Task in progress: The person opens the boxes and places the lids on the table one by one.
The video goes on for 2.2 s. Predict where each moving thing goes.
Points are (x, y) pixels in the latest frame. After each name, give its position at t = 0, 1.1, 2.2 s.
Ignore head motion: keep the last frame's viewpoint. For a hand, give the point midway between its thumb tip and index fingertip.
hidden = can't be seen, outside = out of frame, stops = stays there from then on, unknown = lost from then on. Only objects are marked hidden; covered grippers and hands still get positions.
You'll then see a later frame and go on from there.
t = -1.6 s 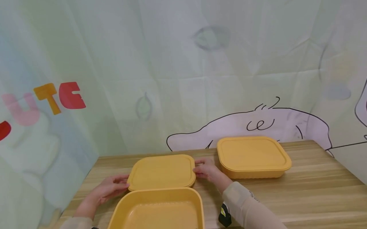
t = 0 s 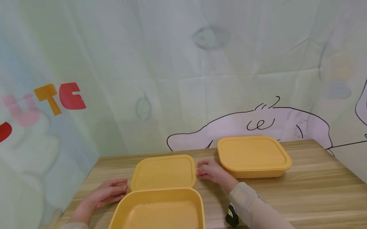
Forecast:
left hand: (122, 183) (123, 171) unknown

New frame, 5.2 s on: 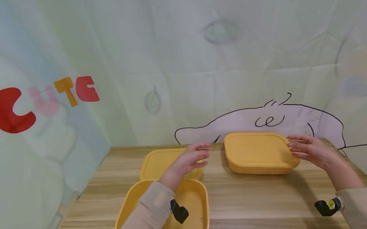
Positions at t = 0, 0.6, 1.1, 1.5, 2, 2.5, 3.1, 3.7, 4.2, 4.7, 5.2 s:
yellow plastic lid: (260, 149) (260, 149) (260, 149) (260, 149) (260, 149) (260, 149) (260, 150) (260, 150) (260, 151) (262, 155) (263, 159)
yellow plastic box: (261, 162) (261, 162) (261, 162) (261, 162) (261, 162) (261, 162) (260, 162) (260, 162) (261, 164) (263, 168) (264, 173)
left hand: (203, 149) (206, 145) (209, 144) (211, 145) (216, 146) (218, 149) (221, 148) (220, 149) (221, 150) (221, 154) (223, 158)

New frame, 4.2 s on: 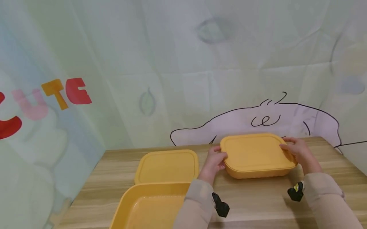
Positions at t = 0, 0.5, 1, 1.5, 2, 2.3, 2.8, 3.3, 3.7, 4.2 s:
yellow plastic lid: (257, 151) (259, 155) (260, 159) (262, 162) (263, 164) (264, 167) (266, 169) (267, 172) (268, 174) (269, 177)
yellow plastic box: (257, 165) (260, 169) (261, 173) (263, 176) (264, 179) (265, 181) (266, 183) (267, 186) (268, 189) (269, 192)
left hand: (218, 151) (218, 155) (219, 159) (220, 162) (219, 164) (218, 167) (219, 169) (219, 170) (222, 172) (222, 175)
right hand: (273, 142) (274, 145) (275, 148) (277, 151) (278, 152) (279, 154) (280, 156) (280, 157) (282, 160) (283, 162)

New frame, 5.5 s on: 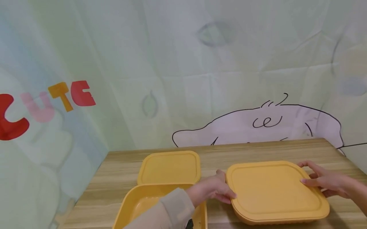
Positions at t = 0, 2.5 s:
yellow plastic lid: (275, 189) (281, 208)
yellow plastic box: (275, 204) (281, 219)
left hand: (224, 186) (225, 203)

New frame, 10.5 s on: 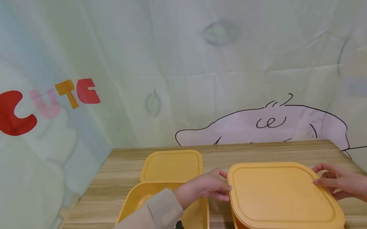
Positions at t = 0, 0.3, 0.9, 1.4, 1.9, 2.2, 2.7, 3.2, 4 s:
yellow plastic lid: (282, 193) (282, 193) (281, 190) (280, 187) (278, 184) (277, 183) (276, 181) (276, 179) (274, 174)
left hand: (223, 182) (224, 181) (223, 177) (223, 174) (222, 173) (222, 172) (221, 169) (221, 166) (220, 162)

